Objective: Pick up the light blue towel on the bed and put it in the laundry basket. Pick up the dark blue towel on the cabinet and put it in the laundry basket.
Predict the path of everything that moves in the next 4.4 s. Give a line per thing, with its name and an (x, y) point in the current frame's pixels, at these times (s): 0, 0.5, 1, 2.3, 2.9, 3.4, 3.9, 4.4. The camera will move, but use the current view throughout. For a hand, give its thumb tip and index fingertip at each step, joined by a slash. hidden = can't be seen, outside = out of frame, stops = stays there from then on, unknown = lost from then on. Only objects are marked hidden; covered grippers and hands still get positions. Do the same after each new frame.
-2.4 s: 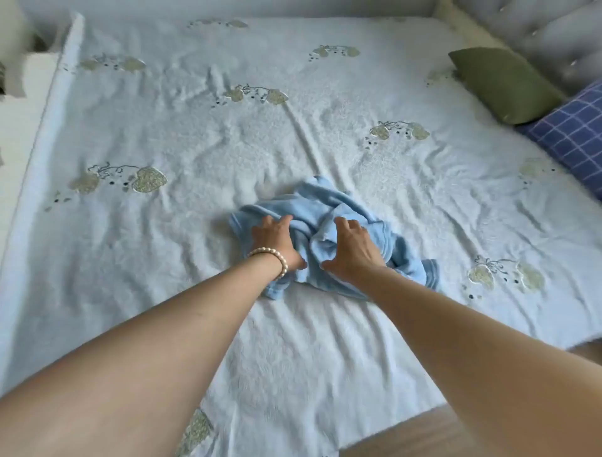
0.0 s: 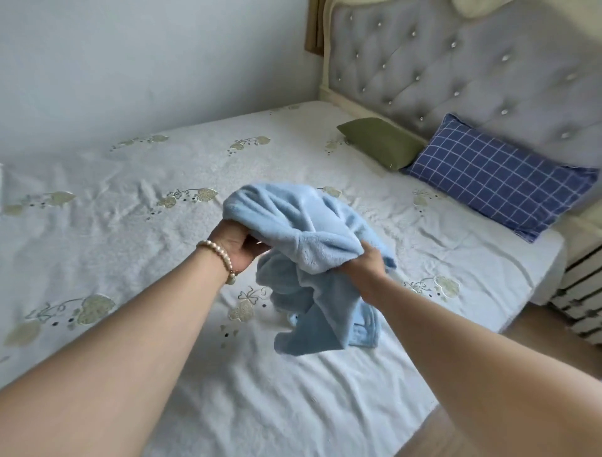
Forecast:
light blue towel: (312, 254) (375, 268) (571, 299) outside outside outside outside hidden
left hand: (266, 220)/(279, 218) (387, 291)/(369, 204) outside outside outside outside outside unknown
right hand: (331, 257)/(338, 248) (423, 240)/(429, 224) outside outside outside outside unknown

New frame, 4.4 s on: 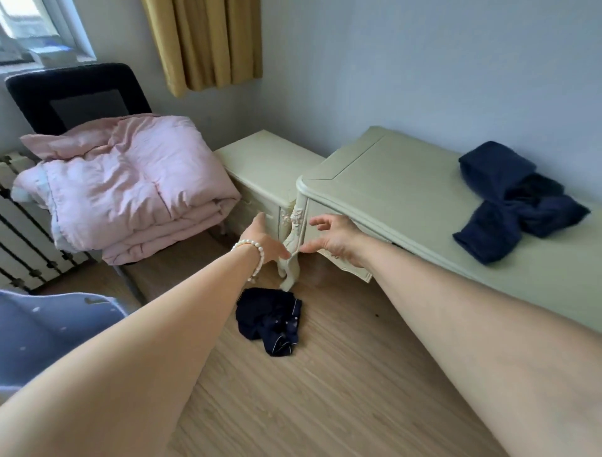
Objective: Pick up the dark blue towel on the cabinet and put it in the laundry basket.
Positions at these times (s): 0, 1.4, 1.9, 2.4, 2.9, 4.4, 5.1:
dark blue heathered towel: (513, 200) (513, 200) (524, 198) (508, 200) (503, 199) (508, 218) (509, 224)
left hand: (293, 252)/(261, 213) (562, 191)/(535, 158) (546, 182)/(493, 175) (516, 188)/(490, 185) (522, 185)/(486, 182) (523, 209)/(475, 218) (521, 214)/(475, 218)
right hand: (298, 251)/(305, 223) (572, 189)/(582, 177) (552, 191)/(580, 182) (543, 185)/(549, 193) (521, 197)/(527, 197) (541, 208)/(540, 172) (538, 213)/(527, 207)

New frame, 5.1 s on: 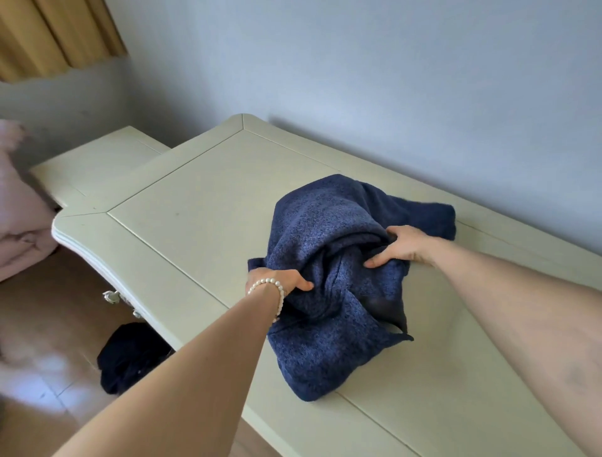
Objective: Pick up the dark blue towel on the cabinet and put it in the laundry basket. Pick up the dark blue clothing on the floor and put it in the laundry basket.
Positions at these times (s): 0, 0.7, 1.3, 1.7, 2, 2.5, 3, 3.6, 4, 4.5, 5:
dark blue heathered towel: (334, 278) (205, 239) outside outside outside outside outside outside stops
left hand: (319, 278)/(273, 276) (151, 226)/(101, 220) outside unknown
right hand: (362, 267)/(372, 246) (223, 203)/(252, 186) outside outside outside outside outside outside outside outside (77, 364)/(93, 339)

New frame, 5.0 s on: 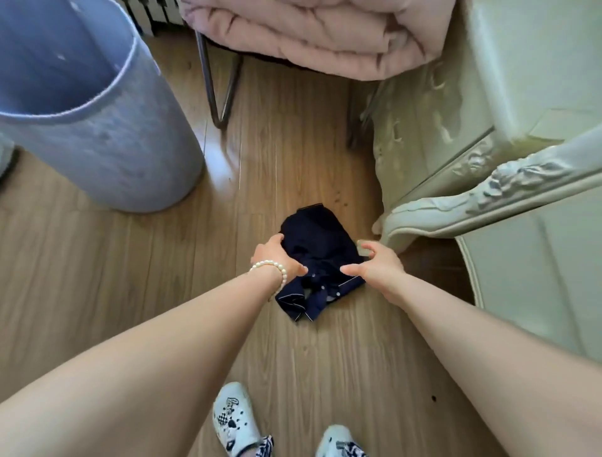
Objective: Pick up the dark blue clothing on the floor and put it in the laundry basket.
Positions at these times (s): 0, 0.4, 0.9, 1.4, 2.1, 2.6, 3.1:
navy shirt with white piping: (318, 259) (318, 259) (314, 259) (313, 260) outside outside outside
left hand: (308, 266)/(281, 234) (311, 279)/(294, 250) (300, 278)/(304, 233) (293, 263)/(296, 254) outside outside outside
right hand: (341, 273)/(360, 246) (331, 288)/(356, 262) (329, 284)/(340, 239) (332, 261)/(330, 259) outside outside outside

